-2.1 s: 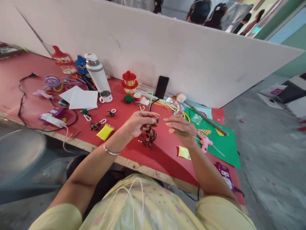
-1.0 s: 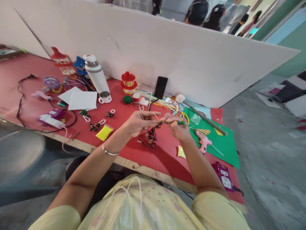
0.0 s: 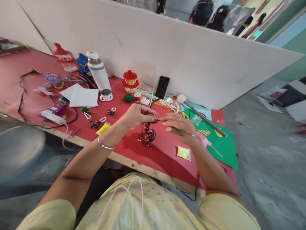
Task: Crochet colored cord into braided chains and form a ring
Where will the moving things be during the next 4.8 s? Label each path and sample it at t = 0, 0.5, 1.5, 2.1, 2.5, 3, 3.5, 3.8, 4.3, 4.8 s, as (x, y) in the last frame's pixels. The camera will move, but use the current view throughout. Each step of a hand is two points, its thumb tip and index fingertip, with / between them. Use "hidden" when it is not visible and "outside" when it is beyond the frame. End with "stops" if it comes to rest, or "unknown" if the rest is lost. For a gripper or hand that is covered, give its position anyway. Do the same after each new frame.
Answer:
green-handled crochet hook: (176, 129) (171, 128) (184, 124) (180, 129) (186, 132) (181, 129) (178, 131) (176, 136) (178, 133) (178, 132)
black, orange and multicolored crocheted cord: (148, 132) (153, 132) (147, 133) (150, 133) (147, 133) (155, 135) (152, 135) (153, 135) (148, 135) (145, 135)
left hand: (157, 121)/(158, 115) (160, 117)/(160, 106) (155, 124)/(160, 119) (155, 123)/(159, 115) (152, 125)/(159, 120) (165, 126)/(166, 120) (157, 121)/(160, 116) (160, 121)/(159, 109) (154, 126)/(158, 117) (152, 128)/(157, 120)
right hand: (166, 130)/(162, 125) (160, 123)/(158, 117) (175, 125)/(168, 124) (166, 129)/(164, 122) (170, 133)/(167, 127) (171, 126)/(167, 120) (167, 130)/(163, 127) (163, 129)/(162, 124) (162, 134)/(158, 129) (163, 134)/(159, 131)

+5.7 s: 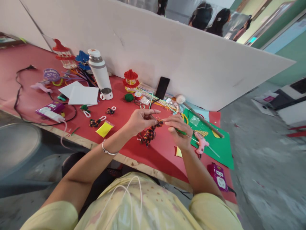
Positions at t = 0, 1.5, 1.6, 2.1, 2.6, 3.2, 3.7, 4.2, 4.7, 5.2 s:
green-handled crochet hook: (179, 131) (173, 138) (173, 132) (173, 130) (175, 129) (182, 129) (183, 130) (184, 130) (183, 134) (178, 128)
left hand: (160, 123)/(161, 113) (156, 122)/(160, 115) (155, 121)/(157, 115) (159, 120)/(160, 111) (155, 123)/(157, 118) (153, 124)/(156, 122) (160, 124)/(160, 118) (158, 126)/(161, 121) (157, 127)/(160, 123) (161, 124)/(163, 116)
right hand: (167, 128)/(164, 125) (159, 131)/(157, 128) (161, 132)/(157, 128) (162, 125)/(160, 121) (163, 130)/(160, 126) (171, 131)/(164, 129) (171, 130)/(165, 128) (173, 131)/(166, 130) (172, 136)/(165, 134) (170, 125)/(164, 123)

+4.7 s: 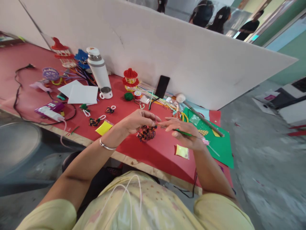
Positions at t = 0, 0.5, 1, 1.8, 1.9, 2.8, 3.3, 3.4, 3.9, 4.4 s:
green-handled crochet hook: (183, 133) (178, 127) (174, 129) (185, 126) (185, 124) (181, 120) (181, 123) (182, 122) (181, 124) (170, 136)
left hand: (156, 126)/(160, 122) (161, 123)/(162, 115) (158, 118)/(157, 109) (156, 126)/(160, 118) (158, 128)/(162, 120) (158, 125)/(159, 117) (157, 122)/(159, 117) (157, 122)/(160, 118) (158, 121)/(160, 118) (160, 117)/(160, 111)
right hand: (171, 135)/(165, 133) (170, 124)/(163, 122) (162, 127)/(163, 120) (173, 129)/(171, 125) (174, 128)/(169, 126) (170, 122)/(167, 122) (168, 124)/(163, 122) (169, 123)/(165, 121) (168, 122)/(163, 122) (161, 125)/(161, 119)

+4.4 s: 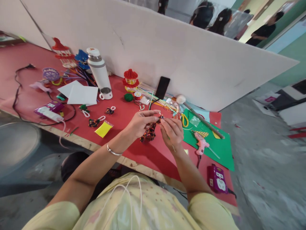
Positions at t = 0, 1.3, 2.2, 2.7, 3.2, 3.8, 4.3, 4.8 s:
green-handled crochet hook: (170, 139) (178, 126) (170, 135) (173, 133) (182, 132) (170, 134) (183, 132) (175, 131)
left hand: (160, 118)/(160, 113) (157, 127)/(160, 121) (161, 125)/(160, 117) (158, 122)/(159, 112) (156, 127)/(159, 119) (163, 121)/(162, 109) (155, 126)/(160, 118) (162, 124)/(162, 112)
right hand: (161, 127)/(161, 121) (169, 122)/(166, 124) (160, 129)/(157, 126) (162, 130)/(161, 124) (169, 132)/(167, 127) (161, 126)/(162, 121) (168, 133)/(167, 125) (164, 127)/(161, 123)

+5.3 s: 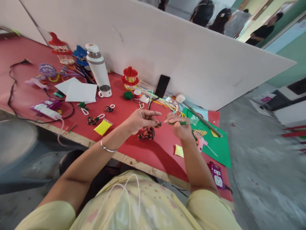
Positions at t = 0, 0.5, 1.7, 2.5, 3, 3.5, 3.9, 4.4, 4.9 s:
green-handled crochet hook: (181, 123) (184, 124) (172, 133) (184, 126) (171, 130) (186, 126) (175, 128) (173, 130) (182, 122)
left hand: (160, 125)/(162, 116) (158, 126)/(161, 116) (160, 122)/(161, 110) (153, 126)/(159, 123) (159, 121)/(161, 114) (150, 125)/(158, 122) (163, 125)/(165, 116) (161, 125)/(164, 116) (156, 124)/(159, 121)
right hand: (174, 125)/(168, 123) (170, 125)/(167, 124) (159, 124)/(159, 119) (174, 129)/(168, 126) (161, 126)/(161, 120) (173, 130)/(169, 125) (166, 123)/(166, 118) (165, 125)/(164, 120) (169, 122)/(166, 123)

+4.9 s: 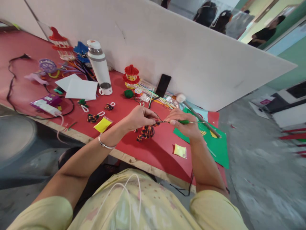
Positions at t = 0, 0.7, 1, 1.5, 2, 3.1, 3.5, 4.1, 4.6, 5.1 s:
green-handled crochet hook: (183, 121) (180, 126) (185, 121) (178, 128) (168, 134) (187, 126) (173, 131) (189, 126) (176, 128) (184, 120)
left hand: (156, 123)/(160, 120) (157, 122)/(159, 119) (156, 124)/(160, 121) (162, 119)/(162, 111) (161, 119)/(161, 109) (161, 127)/(165, 121) (163, 120)/(164, 112) (156, 127)/(160, 122) (165, 124)/(164, 110) (162, 126)/(165, 116)
right hand: (170, 121)/(167, 122) (167, 127)/(164, 123) (173, 121)/(168, 124) (168, 122)/(166, 118) (159, 126)/(161, 121) (180, 127)/(170, 126) (162, 127)/(164, 120) (178, 132)/(172, 127) (166, 125)/(164, 120) (178, 119)/(170, 121)

